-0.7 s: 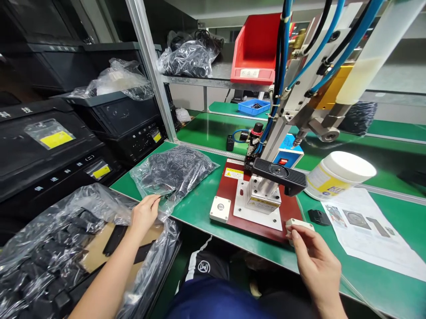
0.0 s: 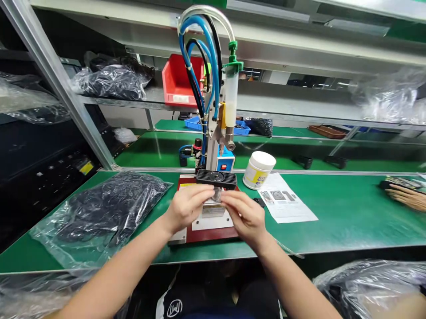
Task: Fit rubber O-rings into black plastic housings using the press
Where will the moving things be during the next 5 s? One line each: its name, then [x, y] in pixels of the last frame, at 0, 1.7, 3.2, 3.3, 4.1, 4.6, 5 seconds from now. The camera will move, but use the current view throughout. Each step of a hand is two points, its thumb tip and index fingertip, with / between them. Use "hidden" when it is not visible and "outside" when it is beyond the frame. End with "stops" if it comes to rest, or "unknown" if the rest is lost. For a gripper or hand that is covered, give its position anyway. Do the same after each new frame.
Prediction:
black tray-shaped plastic housing: hidden outside [275, 240] [267, 257] [233, 262] [223, 258] [223, 259]
left hand: [205, 199]/[216, 194] [183, 240]/[190, 223] [206, 272]/[214, 253] [225, 281]/[231, 255] [224, 273]/[217, 247] [209, 264]/[203, 239] [211, 261]/[204, 240]
right hand: [226, 205]/[218, 199] outside [268, 249]/[270, 216] [266, 255]/[270, 220] [249, 273]/[250, 241] [239, 276]/[237, 250] [237, 276]/[235, 256]

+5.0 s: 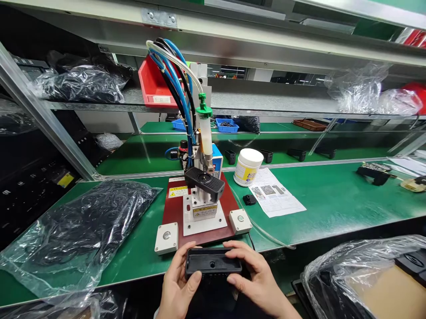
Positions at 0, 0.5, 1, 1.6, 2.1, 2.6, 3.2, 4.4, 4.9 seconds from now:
black tray-shaped plastic housing: [214, 262] [213, 262] [213, 262] [213, 260] [210, 252] [202, 176] [205, 175] [204, 175] [204, 170]
left hand: [200, 267]/[195, 245] [199, 267]/[194, 245] [199, 266]/[194, 245] [198, 264]/[194, 243] [194, 261]/[189, 232] [188, 176]/[187, 161] [185, 170]/[191, 166] [185, 172]/[191, 168] [191, 178]/[189, 164]
right hand: [229, 278]/[226, 257] [229, 278]/[226, 258] [229, 278]/[226, 258] [228, 275]/[225, 258] [228, 267]/[228, 234] [214, 185]/[226, 158] [217, 180]/[217, 169] [220, 172]/[212, 172] [218, 177]/[217, 165]

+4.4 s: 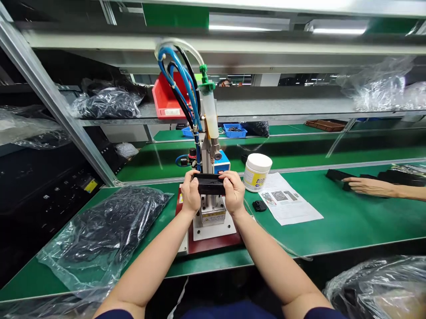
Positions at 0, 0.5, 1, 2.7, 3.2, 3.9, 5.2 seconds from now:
black ribbed plastic housing: [211, 190] [211, 186] [188, 239] hidden hidden hidden hidden
black tray-shaped plastic housing: [211, 182] [211, 178] [188, 227] hidden hidden hidden hidden
black ribbed plastic housing: hidden hidden hidden hidden outside outside [216, 187]
left hand: [194, 179]/[199, 175] [200, 185]/[197, 171] [175, 245]/[174, 220] [131, 172]/[125, 169] outside outside [198, 182]/[207, 182]
right hand: [226, 179]/[219, 179] [224, 184]/[224, 172] [207, 240]/[206, 213] [206, 258]/[209, 266] [206, 263]/[211, 265] [187, 280]/[183, 275] [223, 194]/[220, 185]

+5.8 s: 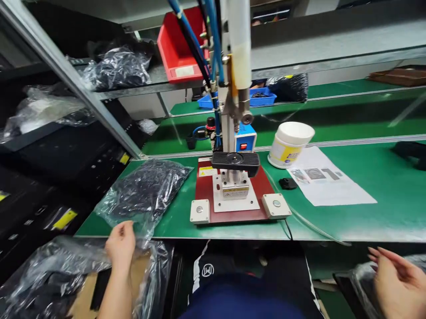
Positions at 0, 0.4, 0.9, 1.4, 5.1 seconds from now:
black rubber O-ring: hidden [150, 213] [138, 215] [201, 222] hidden
left hand: [131, 221]/[134, 222] [155, 212]/[152, 210] [142, 218]/[135, 207] [194, 225]/[197, 218] unknown

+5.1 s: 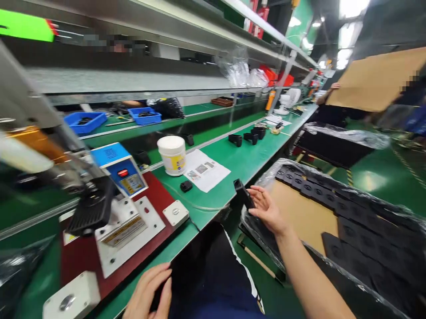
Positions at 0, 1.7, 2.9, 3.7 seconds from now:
black tray-shaped plastic housing: [244, 197] [155, 282] [114, 253] [85, 191]
right hand: [250, 209]/[252, 188] [167, 294]/[160, 254] [137, 255]/[131, 220] [106, 187]/[94, 182]

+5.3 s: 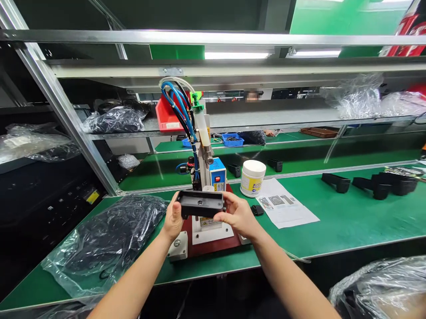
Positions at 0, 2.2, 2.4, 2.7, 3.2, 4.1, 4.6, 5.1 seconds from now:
black ribbed plastic housing: [201, 211] [150, 176] hidden hidden hidden hidden hidden hidden
black tray-shaped plastic housing: [201, 201] [148, 174] hidden hidden hidden hidden hidden hidden
black ribbed plastic housing: hidden hidden hidden outside outside [211, 185] [212, 191] [212, 187]

